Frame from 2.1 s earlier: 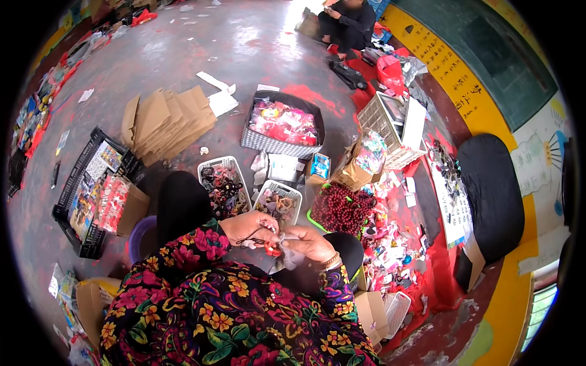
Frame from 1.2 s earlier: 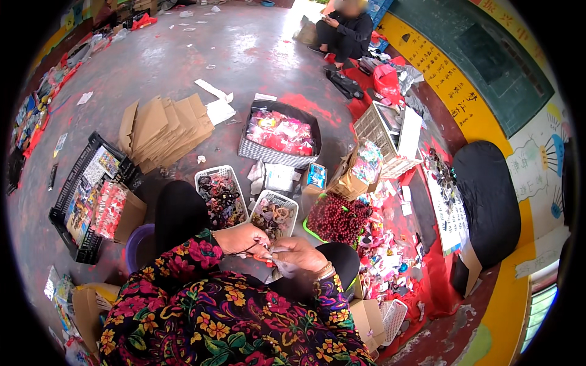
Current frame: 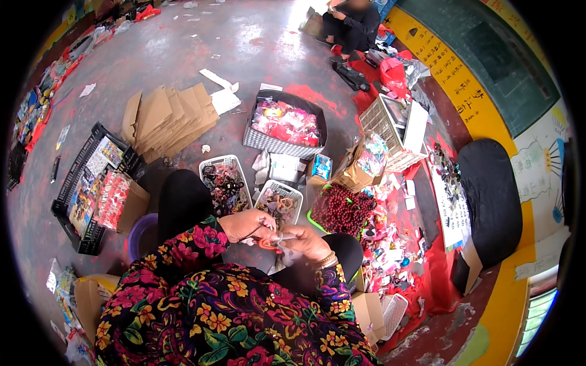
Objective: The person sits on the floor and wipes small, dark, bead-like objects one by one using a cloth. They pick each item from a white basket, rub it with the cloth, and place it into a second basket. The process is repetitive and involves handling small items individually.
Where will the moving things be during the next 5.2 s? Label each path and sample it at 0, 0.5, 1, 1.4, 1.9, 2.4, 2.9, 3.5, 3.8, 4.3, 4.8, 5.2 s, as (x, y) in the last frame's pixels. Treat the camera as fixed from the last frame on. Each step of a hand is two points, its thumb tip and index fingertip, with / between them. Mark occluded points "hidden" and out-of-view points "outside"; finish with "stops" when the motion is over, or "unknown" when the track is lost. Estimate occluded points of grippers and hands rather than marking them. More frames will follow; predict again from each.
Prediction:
grey-lilac wiping cloth: (289, 252) (292, 251) (284, 239) (304, 219) (286, 233) (326, 226) (334, 226) (325, 224) (311, 218) (292, 221) (288, 222) (304, 225)
orange hair tie with ornament: (267, 242) (270, 238) (288, 212) (270, 187) (278, 218) (287, 204) (267, 208) hidden hidden hidden hidden hidden
thin dark hair tie with pale charm: (250, 236) (249, 233) (263, 232) (247, 208) (268, 224) (270, 201) (265, 205) (260, 209) (266, 202) (264, 203) (279, 215) (289, 205)
left hand: (275, 237)/(272, 239) (274, 226)/(276, 229) (282, 215)/(287, 218) (255, 176)/(268, 184) (284, 205)/(288, 205) (288, 193)/(284, 197) (268, 204)/(267, 206) (266, 201)/(269, 203) (265, 188)/(275, 192) (268, 201)/(275, 203) (281, 212)/(284, 217) (282, 207)/(287, 200)
right hand: (282, 244)/(281, 245) (289, 242)/(284, 236) (303, 210)/(291, 205) (335, 204)/(315, 197) (285, 212)/(285, 197) (350, 199)/(342, 204) (365, 208)/(357, 204) (355, 205)/(348, 199) (330, 211)/(321, 200) (301, 220)/(304, 201) (288, 221)/(292, 204) (318, 213)/(316, 201)

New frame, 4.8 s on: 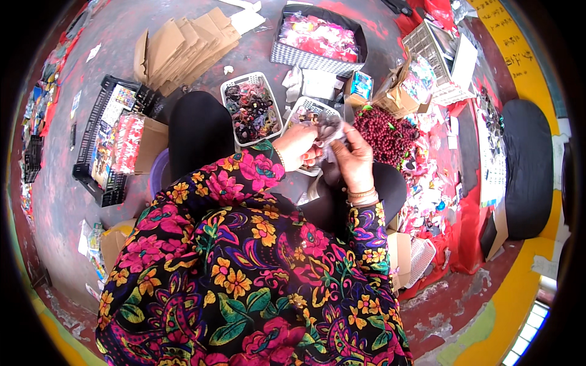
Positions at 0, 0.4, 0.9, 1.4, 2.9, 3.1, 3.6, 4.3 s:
grey-lilac wiping cloth: (331, 145) (350, 149) (346, 151) (343, 155) (347, 157) (347, 156) (349, 153) (343, 157)
thin dark hair tie with pale charm: (320, 135) (333, 124) (342, 128) (336, 136) (333, 135) (331, 133) (330, 121) (331, 131)
thin pale pink hair tie: hidden (318, 123) (325, 134) hidden hidden hidden hidden hidden
left hand: (323, 132)/(325, 139) (324, 126)/(331, 118) (343, 144)/(342, 125) (336, 129)/(336, 131) (336, 144)/(332, 147) (332, 140)/(329, 143) (320, 121)/(323, 123) (332, 135)/(338, 131)
right hand: (331, 143)/(336, 123) (366, 136)/(364, 121) (356, 134)/(357, 124) (356, 132)/(350, 124) (357, 135)/(349, 124) (361, 133)/(356, 125) (374, 132)/(363, 122) (361, 135)/(354, 130)

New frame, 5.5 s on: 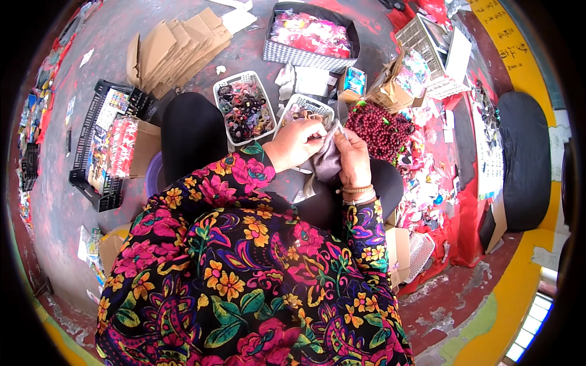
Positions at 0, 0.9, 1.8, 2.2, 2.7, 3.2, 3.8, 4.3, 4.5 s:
grey-lilac wiping cloth: (328, 156) (333, 153) (335, 152) (355, 151) (354, 148) (341, 144) (310, 147) stops
thin dark hair tie with pale charm: (320, 135) (326, 136) (328, 138) (307, 142) hidden hidden hidden hidden hidden
thin pale pink hair tie: hidden hidden hidden hidden (304, 138) (308, 125) hidden hidden hidden
left hand: (320, 139)/(325, 135) (327, 142)/(327, 141) (324, 134)/(327, 137) (304, 139)/(301, 142) (305, 126)/(313, 129) (304, 124)/(320, 114) (297, 123)/(302, 78) (306, 129)/(306, 117) (310, 135)/(310, 132)
right hand: (335, 134)/(329, 128) (341, 131)/(336, 133) (356, 126)/(351, 124) (386, 127)/(381, 125) (379, 126)/(374, 123) (362, 121)/(356, 116) (319, 121)/(312, 112) (319, 125)/(319, 122) (323, 124)/(320, 122)

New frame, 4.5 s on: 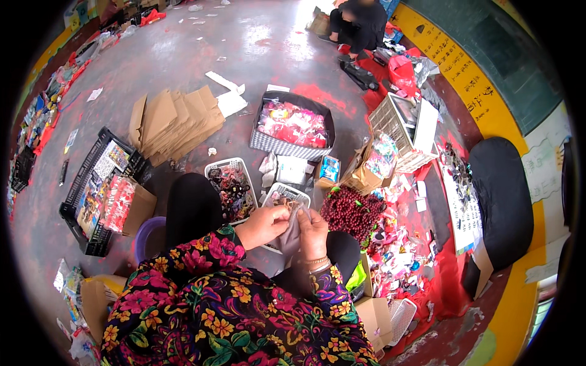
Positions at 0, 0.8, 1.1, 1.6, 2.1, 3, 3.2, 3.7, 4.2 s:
grey-lilac wiping cloth: (290, 231) (289, 237) (294, 237) (291, 229) (292, 240) (287, 241) (288, 243) (294, 231) (296, 234)
thin pale pink hair tie: hidden (280, 221) (287, 224) (279, 218) (290, 216) hidden hidden (287, 215) (296, 217)
left hand: (287, 223)/(286, 220) (283, 219)/(278, 228) (288, 227)/(288, 232) (281, 219)/(281, 223) (283, 225)/(288, 217) (285, 224)/(285, 222) (290, 226)/(288, 223) (285, 212)/(289, 211) (290, 217)/(295, 217)
right hand: (298, 213)/(296, 211) (286, 226)/(286, 219) (296, 219)/(293, 221) (302, 214)/(294, 215) (293, 220)/(289, 213) (293, 218)/(288, 217) (298, 218)/(291, 217) (318, 208)/(305, 205) (302, 219)/(302, 215)

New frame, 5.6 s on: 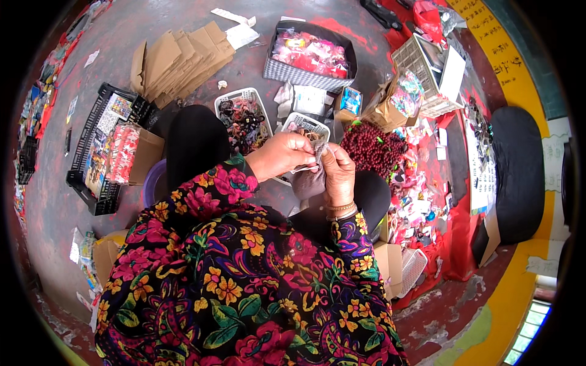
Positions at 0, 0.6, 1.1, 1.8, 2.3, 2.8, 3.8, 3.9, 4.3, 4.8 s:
grey-lilac wiping cloth: (310, 178) (352, 181) (342, 181) (321, 179) (324, 173) (311, 178) (316, 181) stops
thin pale pink hair tie: (305, 167) (286, 140) (298, 149) (323, 146) (327, 156) (312, 166) (321, 175) (318, 177) (310, 160) (319, 174)
left hand: (314, 158)/(315, 161) (286, 133)/(289, 134) (294, 139)/(298, 139) (317, 145)/(322, 143) (320, 155)/(320, 155) (303, 169)/(305, 172) (308, 171)/(299, 175) (310, 175)/(298, 173) (305, 146)/(304, 155) (313, 175)/(302, 168)
right hand: (323, 153)/(319, 148) (382, 160)/(377, 154) (370, 158)/(364, 152) (335, 155)/(332, 146) (324, 162)/(327, 154) (312, 174)/(316, 167) (315, 180)/(318, 177) (314, 180)/(316, 177) (318, 175)/(319, 175) (312, 177)/(316, 175)

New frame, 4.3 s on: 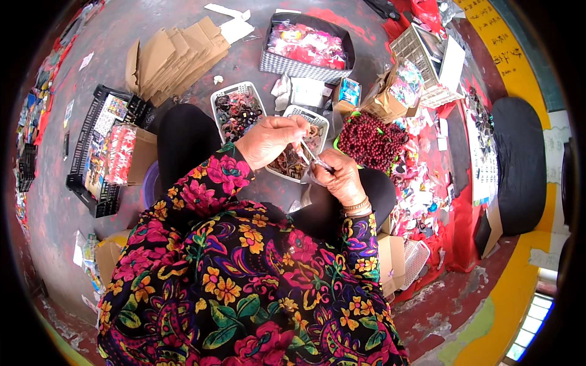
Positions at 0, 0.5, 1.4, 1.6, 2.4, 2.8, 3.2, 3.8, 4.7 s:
grey-lilac wiping cloth: (313, 171) (313, 176) (323, 178) (330, 171) (322, 168) (312, 183) (311, 181) stops
thin pale pink hair tie: (309, 153) (318, 167) (316, 170) (309, 153) (313, 162) (310, 159) (306, 160) (306, 158) (310, 154)
left hand: (302, 138)/(302, 148) (312, 168)/(300, 161) (315, 163)/(316, 171) (307, 148)/(312, 156) (306, 159)/(309, 162) (302, 163)/(300, 160) (300, 166)/(299, 162) (301, 160)/(298, 165) (302, 147)/(308, 151)
right hand: (317, 168)/(319, 168) (311, 170)/(315, 168) (331, 157)/(328, 152) (355, 143)/(348, 143) (344, 148)/(328, 141) (314, 165)/(309, 153) (312, 167)/(308, 162) (328, 152)/(318, 145) (316, 169)/(312, 161)

